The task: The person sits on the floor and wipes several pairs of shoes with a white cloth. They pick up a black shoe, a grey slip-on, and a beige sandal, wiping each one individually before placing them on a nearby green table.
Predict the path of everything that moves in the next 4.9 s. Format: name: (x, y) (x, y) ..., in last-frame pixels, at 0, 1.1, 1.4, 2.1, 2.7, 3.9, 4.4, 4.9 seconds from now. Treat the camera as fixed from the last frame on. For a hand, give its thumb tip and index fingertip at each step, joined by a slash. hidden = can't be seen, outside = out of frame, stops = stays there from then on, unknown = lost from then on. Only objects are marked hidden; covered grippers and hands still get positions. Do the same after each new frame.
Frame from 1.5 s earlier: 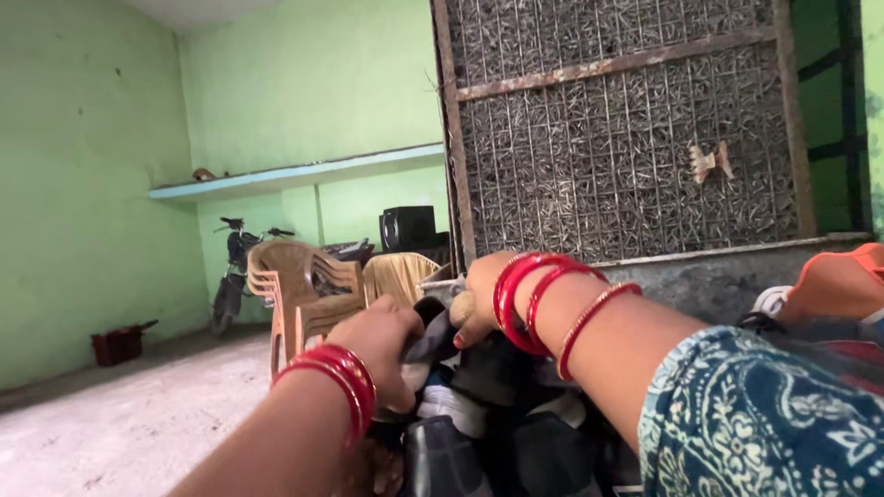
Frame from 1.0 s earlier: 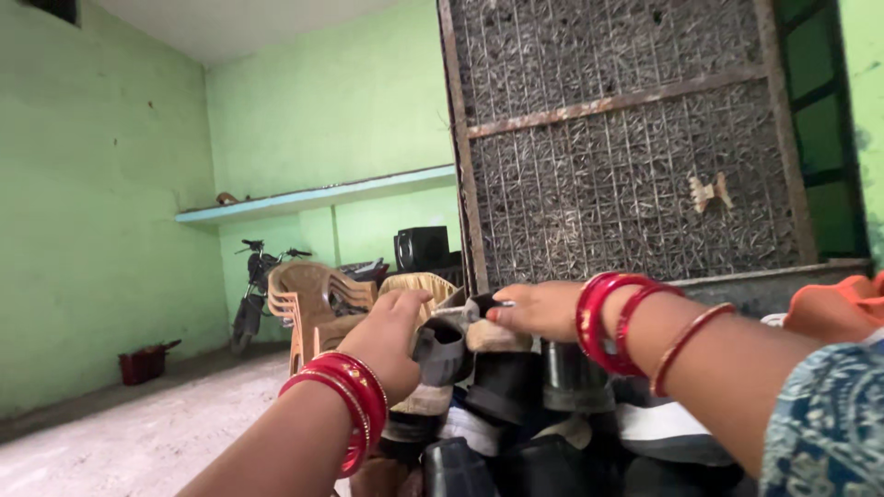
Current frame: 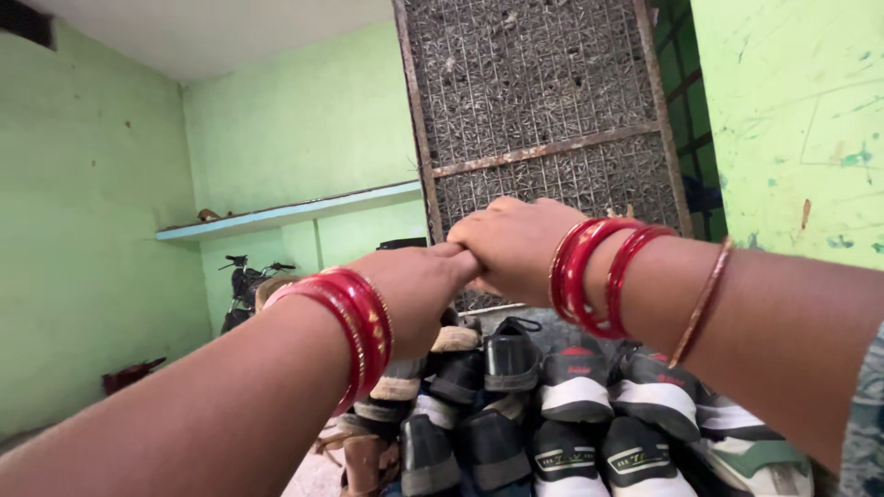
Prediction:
left hand: (421, 320)/(465, 278) outside outside unknown
right hand: (469, 286)/(457, 253) outside outside unknown

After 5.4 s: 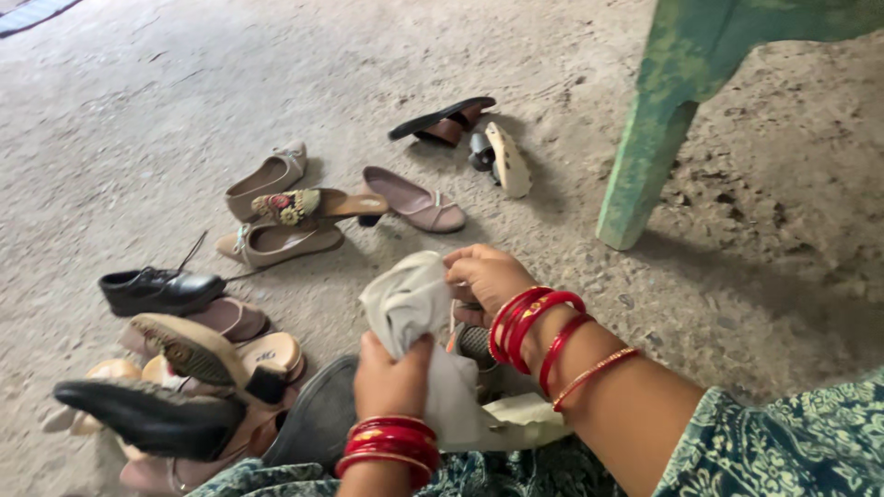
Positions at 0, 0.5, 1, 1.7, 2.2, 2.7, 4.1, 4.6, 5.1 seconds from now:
white cloth: (420, 326) (280, 396) (264, 411) (244, 359) stops
black lace-up shoe: (152, 417) (152, 417) (110, 404) (244, 269) (331, 317) stops
black lace-up shoe: (162, 291) (162, 291) (162, 291) (162, 291) (162, 291) (168, 289) (360, 254) (408, 236) (321, 278)
left hand: (426, 336)/(393, 340) (236, 349)/(270, 353) (162, 372)/(173, 370) (290, 281)/(285, 279) (246, 274)/(236, 256) (181, 280)/(126, 266) (368, 277)/(357, 250) (401, 271)/(390, 239) (355, 321)/(352, 282)
right hand: (449, 272)/(442, 261) (272, 385)/(250, 334) (241, 384)/(234, 348) (218, 254)/(233, 208) (235, 253)/(239, 221) (186, 266)/(166, 239) (417, 262)/(410, 190) (422, 271)/(387, 220) (398, 319)/(366, 267)

